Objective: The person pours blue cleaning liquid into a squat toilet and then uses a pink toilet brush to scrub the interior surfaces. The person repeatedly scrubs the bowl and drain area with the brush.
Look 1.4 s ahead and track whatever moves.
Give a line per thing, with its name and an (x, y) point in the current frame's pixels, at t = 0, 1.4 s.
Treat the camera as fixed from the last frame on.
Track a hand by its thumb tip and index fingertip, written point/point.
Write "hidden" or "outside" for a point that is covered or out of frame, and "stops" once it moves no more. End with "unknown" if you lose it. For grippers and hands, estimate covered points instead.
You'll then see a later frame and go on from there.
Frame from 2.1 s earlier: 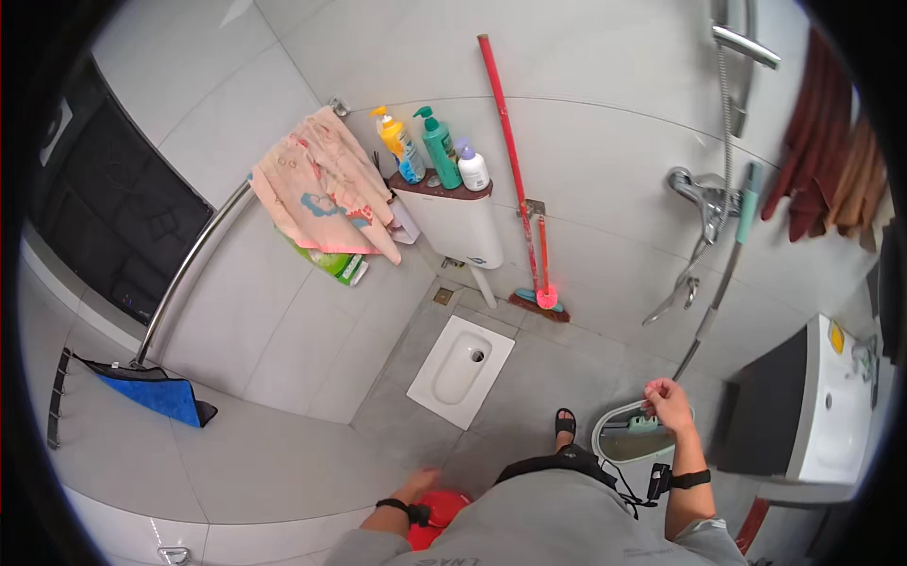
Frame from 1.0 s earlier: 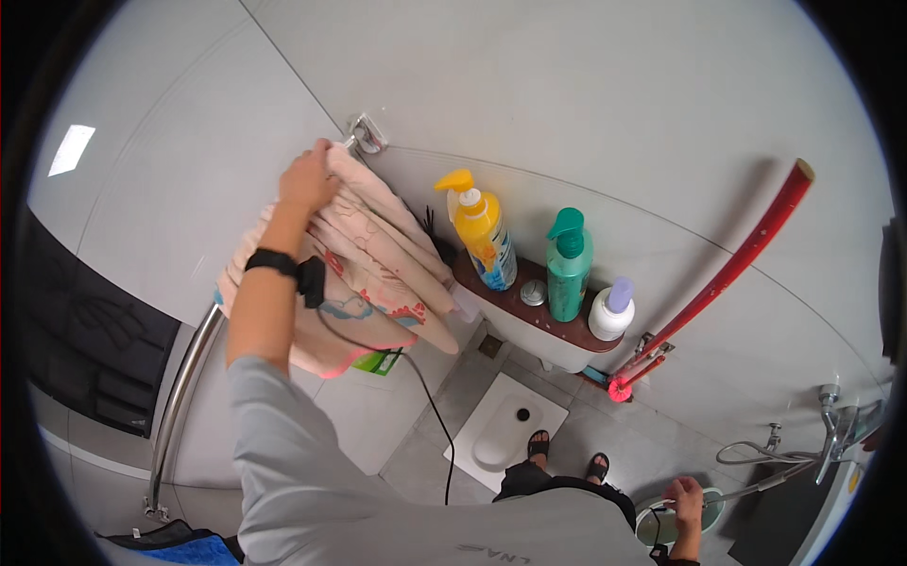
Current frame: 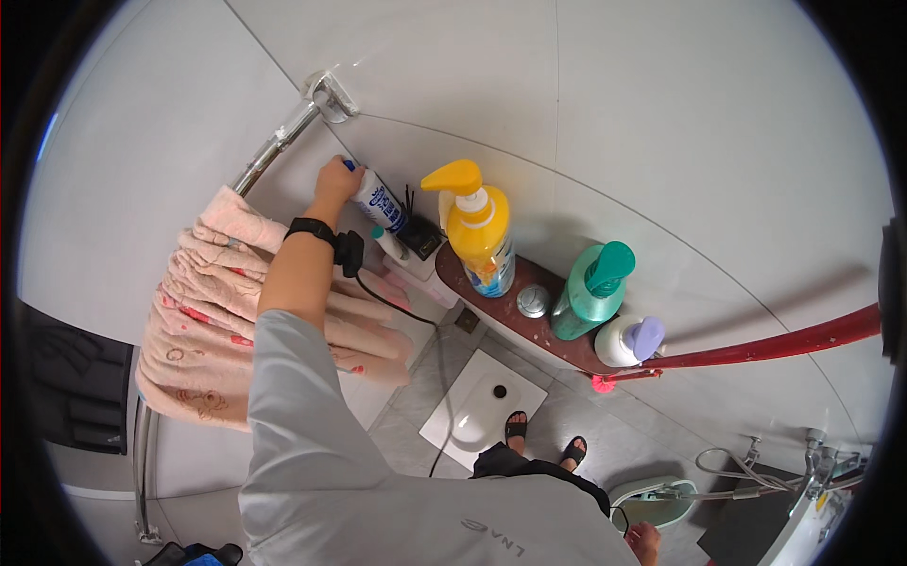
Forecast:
white cleaner bottle with blue cap: (377, 200) outside
left hand: (362, 168)/(344, 165) (461, 557)/(447, 543)
right hand: (645, 521)/(641, 522) (544, 539)/(540, 488)

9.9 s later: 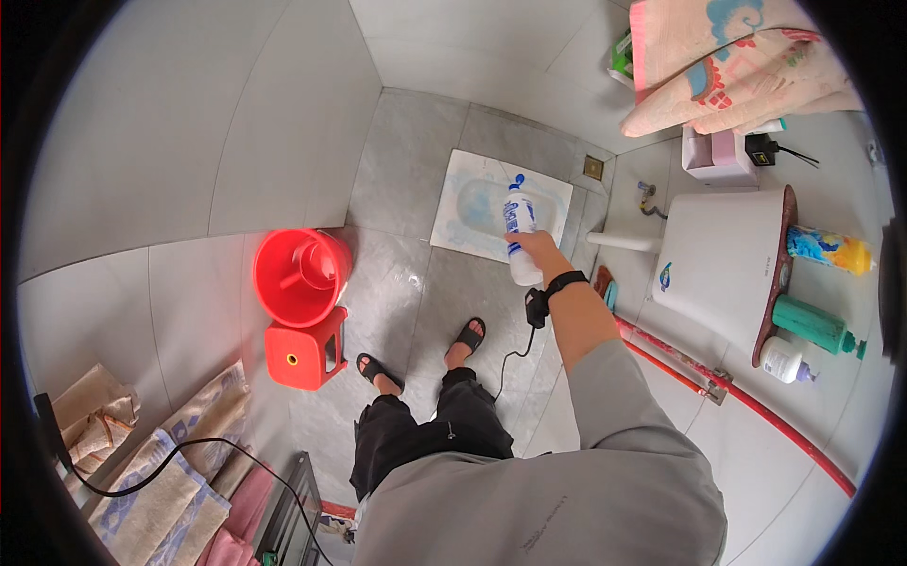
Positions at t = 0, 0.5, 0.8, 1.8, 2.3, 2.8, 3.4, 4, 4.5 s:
white cleaner bottle with blue cap: (520, 231) (603, 263) (636, 289) (739, 267) (854, 173) (814, 130) (771, 93) (786, 108) hidden
pink toilet brush with red handle: (659, 365) (659, 365) (659, 365) (659, 365) (659, 365) (659, 365) (655, 364) (652, 364) (634, 389)
right hand: (507, 237)/(518, 242) (579, 275)/(595, 277) (604, 320)/(636, 309) (687, 289)/(736, 293) (606, 383)/(602, 381) (569, 430)/(562, 427) (594, 432)/(584, 429) (671, 390)/(670, 383) (649, 415)/(645, 413)

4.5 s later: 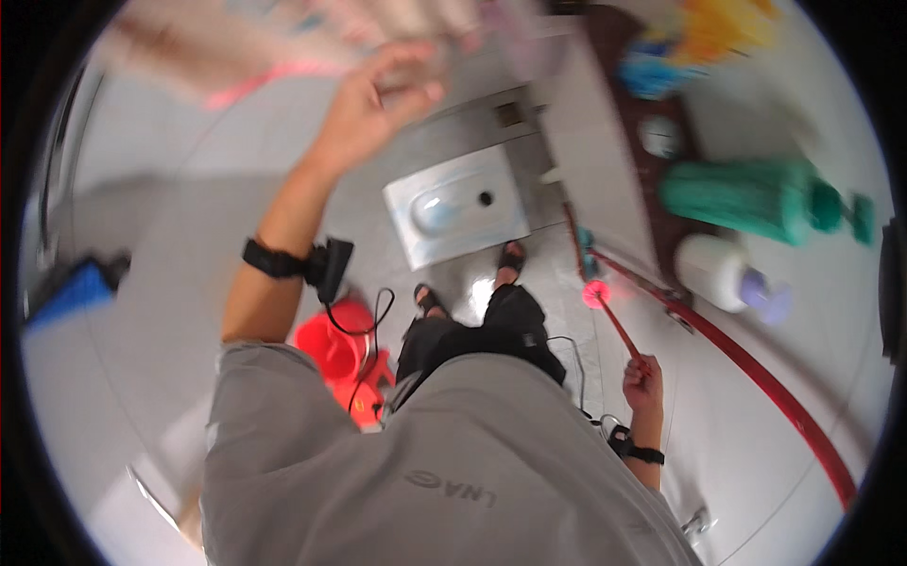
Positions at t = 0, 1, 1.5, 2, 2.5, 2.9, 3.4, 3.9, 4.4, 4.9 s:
pink toilet brush with red handle: (616, 325) (427, 310) (466, 305) (472, 291) (486, 294) (513, 278) (478, 282) (455, 287) (466, 290) (496, 291)
red plastic stool: (368, 396) (368, 396) (372, 402) (399, 404) (448, 378) stops
left hand: (430, 95)/(419, 53) (429, 435)/(428, 433) (374, 400)/(346, 391) (394, 408)/(381, 397) (386, 434)/(388, 434) (363, 424)/(365, 428) (452, 398)/(457, 390) (464, 355)/(469, 348) (469, 361)/(471, 355) (469, 361)/(472, 358)
right hand: (643, 348)/(636, 348) (461, 343)/(465, 343) (494, 350)/(503, 345) (493, 335)/(497, 334) (492, 339)/(498, 325) (510, 319)/(514, 307) (483, 319)/(489, 307) (480, 332)/(485, 320) (484, 332)/(492, 315) (491, 324)/(501, 312)

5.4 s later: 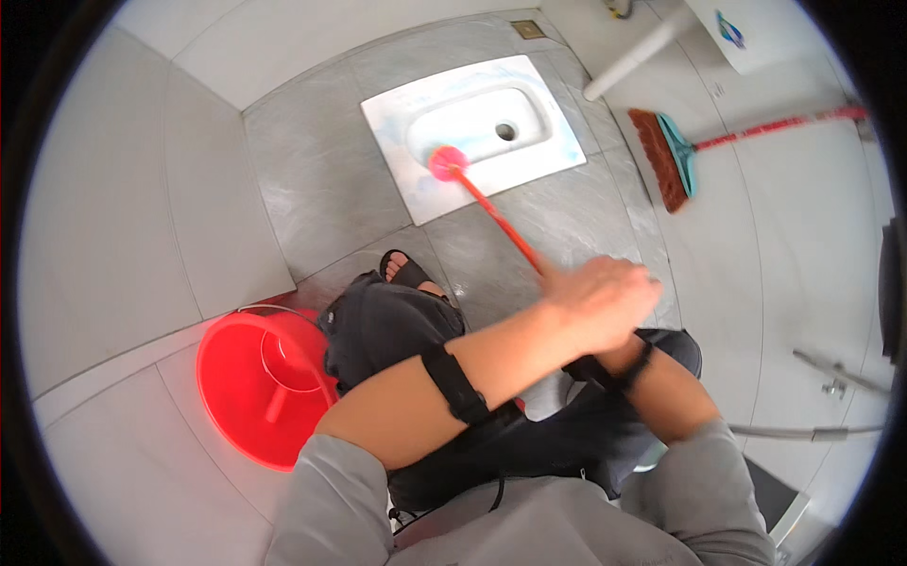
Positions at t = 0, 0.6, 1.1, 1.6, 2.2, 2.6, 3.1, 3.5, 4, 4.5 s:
pink toilet brush with red handle: (496, 216) (446, 222) (436, 200) (471, 233) (578, 218) (562, 221) (539, 244) (592, 212) (628, 220) (574, 232)
left hand: (629, 311)/(633, 306) (640, 265)/(642, 258) (641, 258)/(642, 249) (638, 257)/(640, 252) (767, 554)/(783, 510) outside/(745, 548) (556, 353)/(557, 326) (565, 342)/(572, 327) (561, 342)/(576, 320) (554, 343)/(561, 324)
right hand: (522, 273)/(523, 254) (511, 270)/(509, 250) (509, 248)/(503, 225) (549, 275)/(548, 256) (584, 280)/(584, 261) (581, 283)/(583, 265) (596, 292)/(590, 269) (622, 268)/(620, 248) (616, 275)/(621, 259) (590, 296)/(592, 275)

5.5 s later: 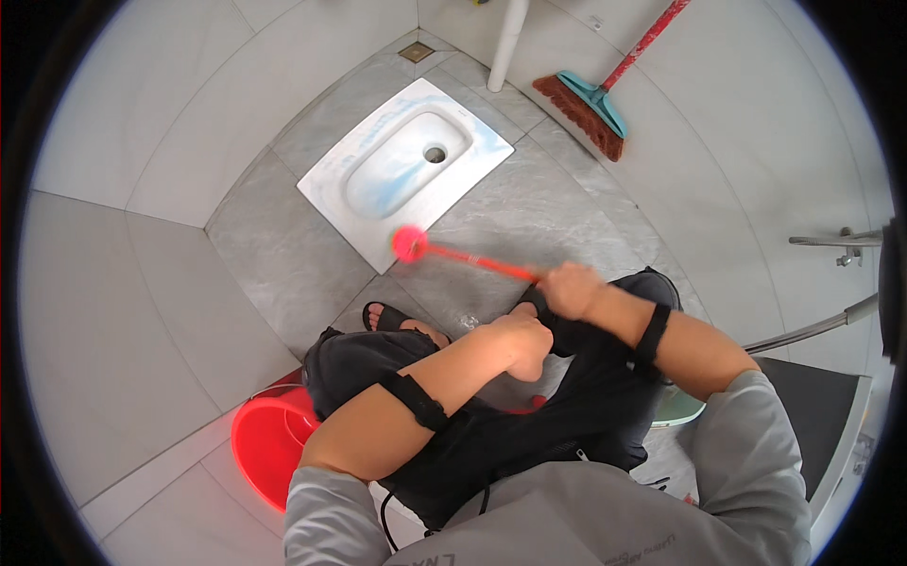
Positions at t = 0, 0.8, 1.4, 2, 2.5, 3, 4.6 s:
pink toilet brush with red handle: (475, 260) (464, 267) (474, 249) (469, 239) (480, 242) (474, 248) (462, 210)
left hand: (524, 362)/(524, 357) (523, 362)/(523, 358) (516, 300)/(512, 282) (505, 281)/(505, 274) (536, 282)/(527, 275) (527, 287)/(524, 285) (524, 361)/(526, 360)
right hand: (552, 282)/(542, 261) (536, 295)/(537, 265) (519, 300)/(507, 297) (515, 294)/(511, 280) (535, 290)/(531, 274) (528, 293)/(528, 278) (495, 222)/(499, 239)

